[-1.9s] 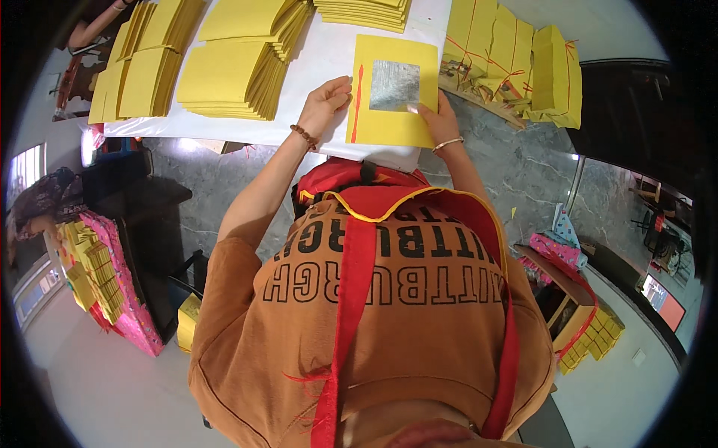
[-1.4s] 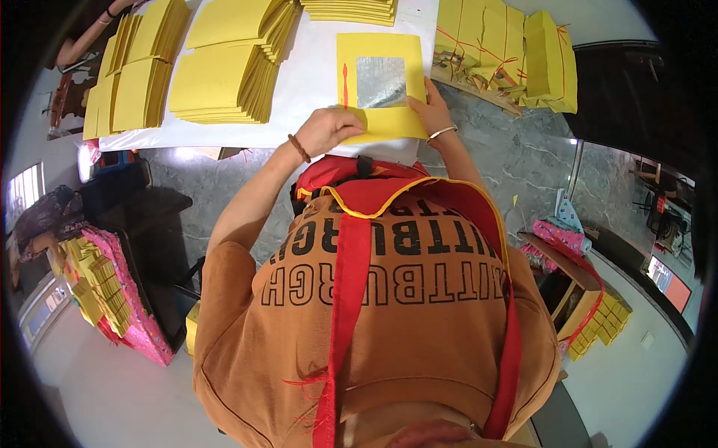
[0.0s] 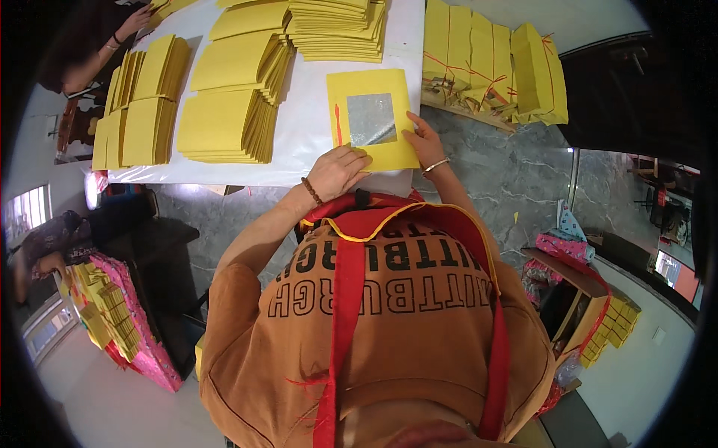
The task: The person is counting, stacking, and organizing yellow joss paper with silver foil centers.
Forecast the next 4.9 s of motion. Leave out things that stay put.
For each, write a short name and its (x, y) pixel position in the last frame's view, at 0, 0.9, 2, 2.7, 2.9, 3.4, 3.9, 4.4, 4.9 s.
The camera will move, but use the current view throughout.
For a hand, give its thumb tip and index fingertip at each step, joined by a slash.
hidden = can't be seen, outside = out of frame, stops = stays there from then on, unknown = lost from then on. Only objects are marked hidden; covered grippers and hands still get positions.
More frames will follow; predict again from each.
yellow joss paper sheet with silver foil: (371, 119) (488, 59) outside outside outside outside outside outside hidden
left hand: (365, 173)/(370, 159) (381, 167)/(394, 144) (360, 182)/(366, 159) (367, 173)/(371, 153) (363, 177)/(371, 160) (367, 158)/(368, 141) (234, 176)/(233, 163) (205, 123)/(216, 115) (204, 118)/(216, 112)
right hand: (403, 133)/(406, 114) (517, 84)/(516, 68) outside outside outside (412, 96)/(417, 84) (326, 127)/(328, 119) (240, 129)/(259, 115) (250, 125)/(264, 107)

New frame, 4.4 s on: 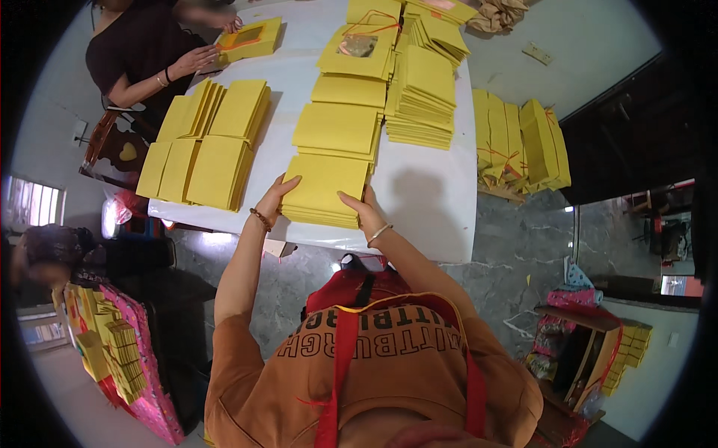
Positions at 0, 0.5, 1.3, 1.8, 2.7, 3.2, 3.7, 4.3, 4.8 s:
red plastic tying string: hidden hidden hidden hidden hidden (401, 259) (393, 287) (439, 220) (444, 244)
left hand: (297, 177)/(298, 172) (293, 172)/(296, 169) (350, 302)/(351, 298) (345, 375)/(345, 373) (341, 352)/(341, 347) (353, 325)/(353, 319) (389, 314)/(388, 291) (391, 249)/(392, 249) (392, 248)/(390, 248)
right hand: (343, 190)/(348, 180) (334, 188)/(344, 174) (410, 286)/(403, 286) (381, 229)/(375, 222) (396, 231)/(398, 225) (404, 259)/(404, 259) (389, 303)/(385, 300) (495, 197)/(484, 196) (492, 217)/(490, 230)

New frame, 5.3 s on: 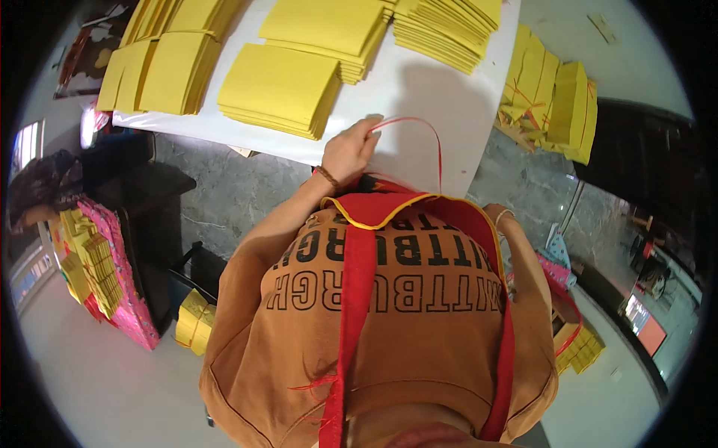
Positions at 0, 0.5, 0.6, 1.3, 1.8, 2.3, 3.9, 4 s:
stack of folded yellow paper: (278, 90) (278, 90) (278, 90) (287, 107) (363, 132) (429, 124) stops
red plastic tying string: (426, 125) (399, 167) hidden hidden hidden hidden hidden hidden
left hand: (373, 134)/(374, 122) (343, 151)/(344, 133) (287, 134)/(274, 120) (261, 114)/(255, 103) (329, 160)/(317, 100) (393, 146)/(395, 74) (410, 136)/(405, 85) (414, 136)/(408, 86)
right hand: (472, 210)/(485, 219) (360, 120)/(358, 127) (347, 99)/(346, 105) (318, 99)/(319, 94) (396, 160)/(430, 85) (437, 157)/(476, 105) (423, 150)/(436, 124) (426, 149)/(438, 124)

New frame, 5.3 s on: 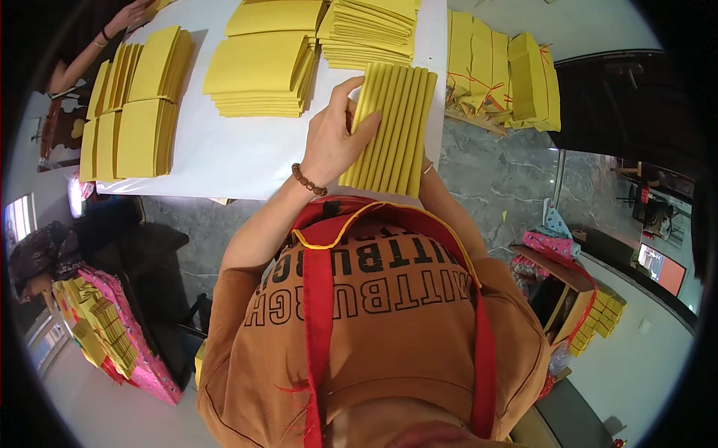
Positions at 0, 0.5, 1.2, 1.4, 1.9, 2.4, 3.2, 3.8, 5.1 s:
stack of folded yellow paper: (389, 129) (384, 129) (384, 131) (387, 129) (375, 130) (374, 128) (370, 129) (382, 124) (382, 124)
stack of folded yellow paper: (146, 138) (146, 138) (146, 138) (146, 138) (146, 138) (146, 138) (151, 137) (189, 193) (208, 174)
left hand: (374, 119)/(360, 83) (380, 120)/(356, 82) (376, 128)/(343, 86) (366, 139)/(330, 121) (367, 147)/(330, 131) (141, 158)/(148, 172) (149, 151)/(150, 159) (182, 220)/(153, 180) (202, 232)/(204, 176)
right hand: (406, 115)/(375, 109) (405, 116)/(379, 108) (411, 110)/(388, 108) (389, 117)/(379, 110) (375, 123)/(369, 109) (377, 114)/(371, 107) (378, 113)/(364, 95) (317, 191)/(322, 81) (258, 180)/(249, 152)

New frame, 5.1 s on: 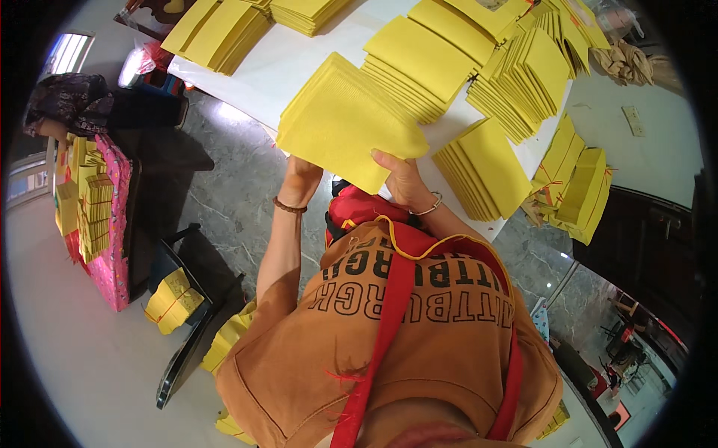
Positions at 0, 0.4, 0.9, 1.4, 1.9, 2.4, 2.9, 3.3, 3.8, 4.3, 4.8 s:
stack of folded yellow paper: (348, 123) (333, 109) (340, 115) (402, 111) (402, 151) (411, 183) (413, 175) (415, 166) (421, 166) (437, 167) (430, 145)
left hand: (293, 171)/(312, 120) (334, 155)/(319, 123) (334, 159)/(324, 124) (359, 172)/(355, 114) (301, 145)/(350, 100) (360, 125)/(375, 104) (361, 135)/(384, 105) (352, 147)/(382, 97) (344, 162)/(382, 101) (339, 195)/(386, 71) (362, 140)/(381, 71)
right hand: (372, 158)/(371, 127) (387, 178)/(427, 110) (379, 181)/(417, 124) (389, 149)/(414, 103) (419, 205)/(466, 138) (428, 214)/(463, 153) (439, 201)/(461, 143) (436, 190)/(462, 145) (437, 187)/(465, 143) (443, 214)/(483, 148) (440, 185)/(451, 146)

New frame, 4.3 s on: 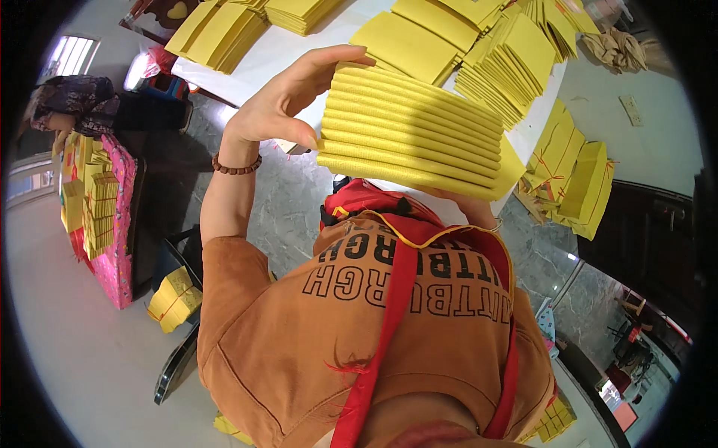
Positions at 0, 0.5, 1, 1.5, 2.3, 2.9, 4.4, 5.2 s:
stack of folded yellow paper: (409, 131) (409, 120) (403, 89) (447, 71) (453, 82) (468, 83) (497, 144) (494, 146)
single folded yellow paper packet: hidden hidden (403, 99) (437, 82) outside outside outside outside
left hand: (313, 155)/(359, 49) (333, 106)/(349, 45) (341, 82)/(341, 65) (412, 45)/(405, 29) outside outside (511, 104)/(504, 114) (500, 105)/(499, 115)
right hand: (429, 191)/(469, 127) (425, 162)/(436, 126) (414, 132)/(436, 98) (484, 131)/(451, 90) (503, 120)/(477, 100) (525, 122)/(491, 103) (541, 167)/(519, 154) (534, 170)/(513, 157)

